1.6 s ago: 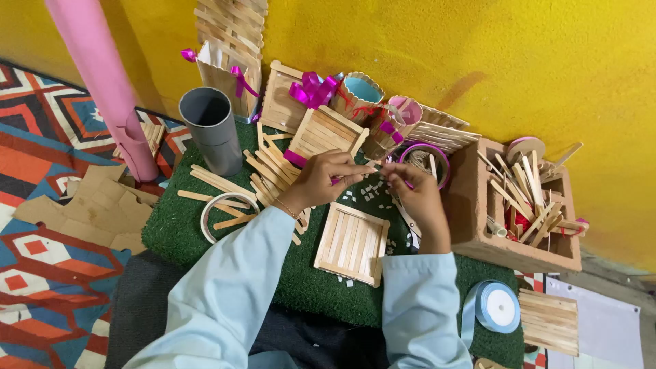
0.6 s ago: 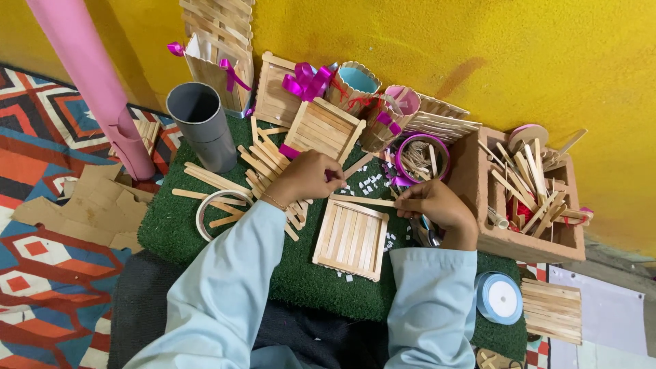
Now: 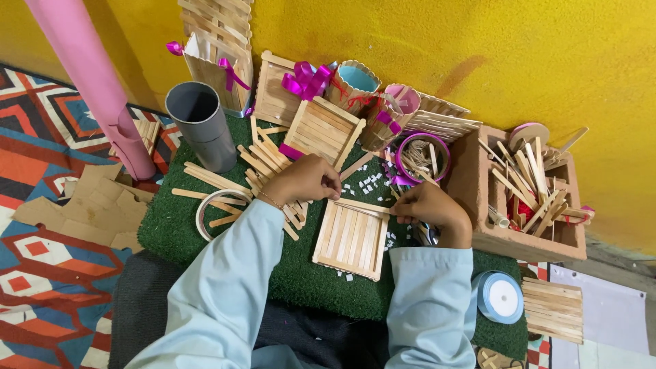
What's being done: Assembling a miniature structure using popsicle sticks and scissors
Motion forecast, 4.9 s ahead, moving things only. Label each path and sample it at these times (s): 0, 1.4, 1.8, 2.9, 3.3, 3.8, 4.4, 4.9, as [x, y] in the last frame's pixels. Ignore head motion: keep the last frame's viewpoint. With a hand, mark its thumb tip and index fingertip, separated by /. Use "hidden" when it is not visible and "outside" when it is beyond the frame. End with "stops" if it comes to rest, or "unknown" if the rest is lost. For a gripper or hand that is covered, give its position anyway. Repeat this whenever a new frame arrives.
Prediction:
square popsicle stick panel: [352, 239] [352, 239] [352, 239] [355, 191] [358, 188] [358, 193] [346, 222] [347, 232]
wooden popsicle stick: [363, 205] [362, 208] [362, 207] [349, 157] [360, 157] [370, 163] hidden hidden
left hand: [335, 197]/[338, 196] [337, 199]/[339, 197] [334, 206]/[338, 197] [338, 169]/[343, 153] [344, 158]/[342, 137] [339, 175]/[342, 146] [342, 201]/[341, 167] [346, 207]/[349, 189]
right hand: [394, 213]/[394, 215] [389, 220]/[392, 222] [389, 213]/[388, 210] [384, 195]/[391, 187] [382, 197]/[394, 194] [382, 199]/[393, 204] [380, 200]/[378, 189] [358, 219]/[368, 207]

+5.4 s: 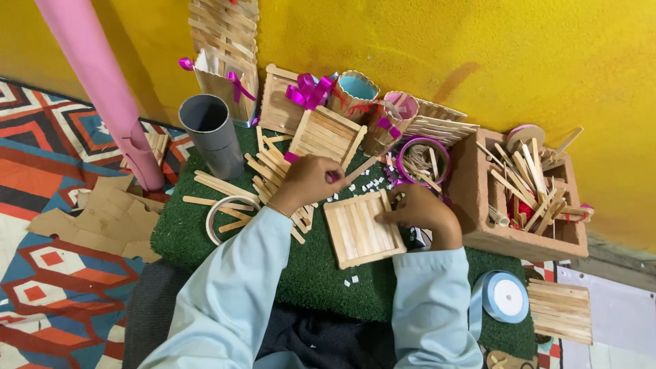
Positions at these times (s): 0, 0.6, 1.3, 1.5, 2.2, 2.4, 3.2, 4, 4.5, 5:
square popsicle stick panel: [364, 229] [365, 186] [377, 173] [377, 174] [364, 227] stops
popsicle stick panel with magenta bow: [327, 138] [327, 138] [327, 138] [327, 138] [331, 141] [328, 143] [342, 132] stops
left hand: [344, 184]/[344, 182] [352, 183]/[351, 170] [349, 174]/[348, 164] [349, 175]/[347, 165] [310, 132]/[314, 134] [305, 142]/[294, 122] [316, 133]/[310, 118] [287, 117]/[288, 105] [300, 119]/[307, 115] [322, 127]/[331, 126]
right hand: [383, 220]/[388, 203] [384, 188]/[392, 174] [398, 173]/[410, 159] [402, 172]/[410, 161] [389, 207]/[388, 193] [389, 204]/[388, 198] [366, 153]/[371, 140] [352, 169]/[354, 155] [319, 196]/[317, 185] [325, 194]/[322, 183]

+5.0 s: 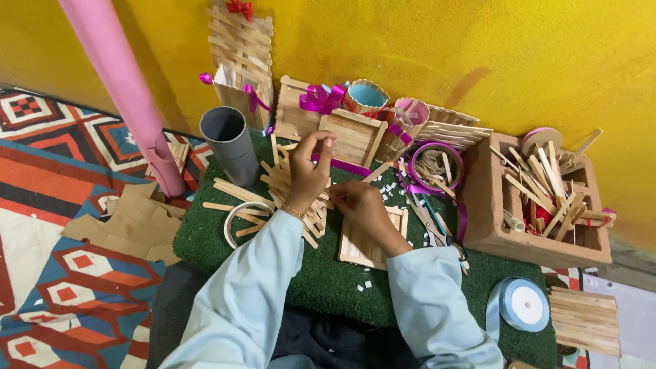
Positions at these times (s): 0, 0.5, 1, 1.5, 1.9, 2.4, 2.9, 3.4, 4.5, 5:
white tape roll: [249, 225] [249, 225] [257, 230] [266, 238] [255, 236] [261, 235] [257, 240] [252, 247] [265, 324] [270, 327]
black-handled scissors: [436, 232] [436, 232] [436, 232] [436, 232] [436, 232] [436, 232] [436, 232] [431, 235] [337, 335] [303, 335]
wooden popsicle stick: hidden [339, 190] [319, 183] [349, 190] [326, 208] [323, 199] [360, 198] [379, 232] stops
left hand: [328, 139]/[336, 138] [280, 117]/[288, 107] [269, 257]/[262, 245] [278, 253]/[273, 249] [260, 254]/[257, 249] [279, 247]/[273, 239] [278, 249]/[271, 238] [277, 253]/[283, 242] [270, 322]/[275, 310] [283, 314]/[284, 308]
right hand: [333, 204]/[330, 193] [362, 204]/[356, 191] [344, 191]/[338, 188] [373, 186]/[379, 172] [349, 202]/[346, 195] [351, 210]/[345, 206] [381, 216]/[382, 214] [439, 260]/[446, 247] outside/[339, 312] outside/[303, 326]

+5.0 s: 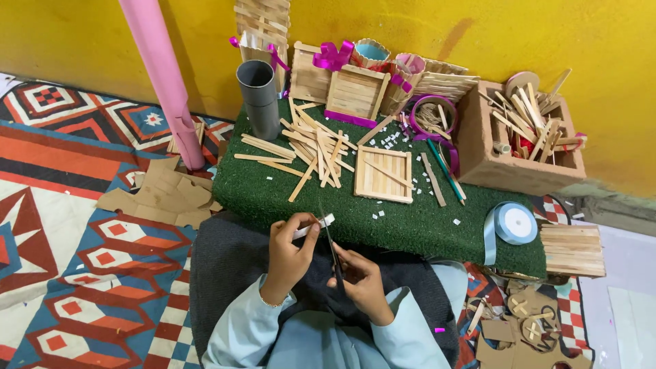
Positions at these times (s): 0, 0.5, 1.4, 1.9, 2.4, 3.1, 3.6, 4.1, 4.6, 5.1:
white tape roll: [312, 227] [318, 222] [321, 184] [314, 183] [311, 183] [303, 176] [335, 184] [314, 170] [305, 176] [298, 177]
black-handled scissors: [333, 251] [345, 244] [352, 206] [349, 202] [349, 202] [377, 195] [351, 219] [402, 219] [431, 164] [440, 196]
wooden popsicle stick: [388, 174] [388, 174] [388, 174] [388, 174] [388, 174] [388, 174] [388, 174] [388, 174] [388, 174] [381, 197]
flat grey-brown stick: [433, 179] [433, 179] [433, 179] [433, 179] [433, 179] [433, 179] [433, 179] [433, 179] [433, 179] [459, 172]
left hand: [317, 227]/[317, 224] [328, 217]/[328, 219] [330, 179]/[329, 181] [322, 178]/[322, 180] [322, 178]/[323, 171] [309, 183]/[312, 172] [331, 206]/[330, 204] [333, 199]/[333, 197] [324, 195]/[325, 195] [317, 195]/[320, 195]
right hand: [327, 281]/[332, 243] [339, 271]/[338, 241] [330, 232]/[329, 209] [328, 230]/[324, 209] [328, 229]/[325, 209] [380, 216]/[341, 215] [362, 232]/[325, 242] [366, 265]/[360, 243] [410, 194]/[420, 174] [403, 201]/[422, 185]

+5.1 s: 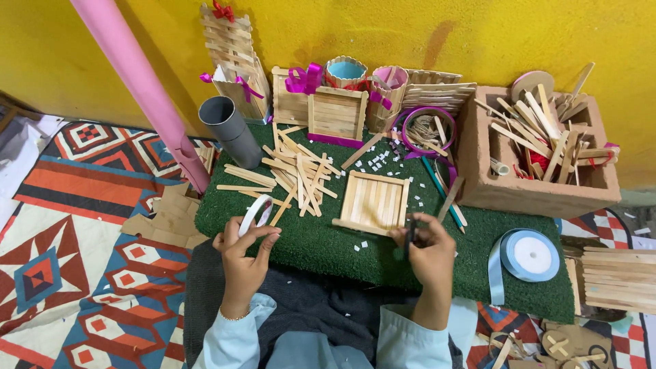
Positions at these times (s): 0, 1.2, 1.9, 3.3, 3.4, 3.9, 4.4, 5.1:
white tape roll: [255, 217] [294, 226] [306, 208] [314, 218] stops
black-handled scissors: [409, 236] [356, 230] [387, 220] [363, 236] stops
wooden popsicle stick: [363, 228] [328, 264] [353, 228] [343, 233] stops
flat grey-brown stick: [450, 199] [445, 215] stops
left hand: [277, 235]/[280, 234] [324, 261]/[312, 253] [342, 233]/[335, 228] [331, 239]/[337, 233] stops
right hand: [386, 233]/[408, 213] [321, 266]/[339, 244] [355, 236]/[375, 222] [335, 237]/[355, 235] stops

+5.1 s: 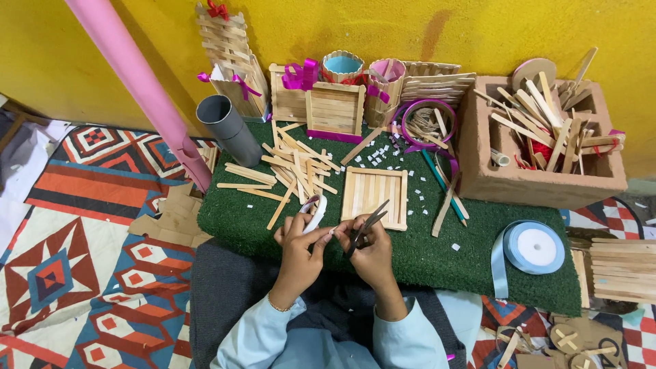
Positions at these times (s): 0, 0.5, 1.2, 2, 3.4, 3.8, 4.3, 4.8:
white tape roll: [314, 214] [313, 214] [310, 214] [296, 208] [282, 223] [280, 226] [284, 229] [285, 229]
black-handled scissors: [362, 230] [358, 234] [351, 223] [351, 217] [335, 252] [305, 249] stops
wooden popsicle stick: [341, 228] [341, 227] [342, 215] stops
left hand: [330, 235]/[336, 230] [331, 237]/[336, 231] [329, 237]/[325, 235] [320, 229]/[310, 229] [280, 225]/[284, 225] [274, 225]/[281, 227] [278, 228]/[287, 232] [279, 226]/[288, 232]
right hand: [334, 233]/[352, 228] [333, 232]/[352, 231] [337, 226]/[353, 224] [334, 227]/[349, 218] [312, 260]/[322, 226] [293, 274]/[297, 246] [289, 275]/[291, 244] [286, 275]/[287, 245]

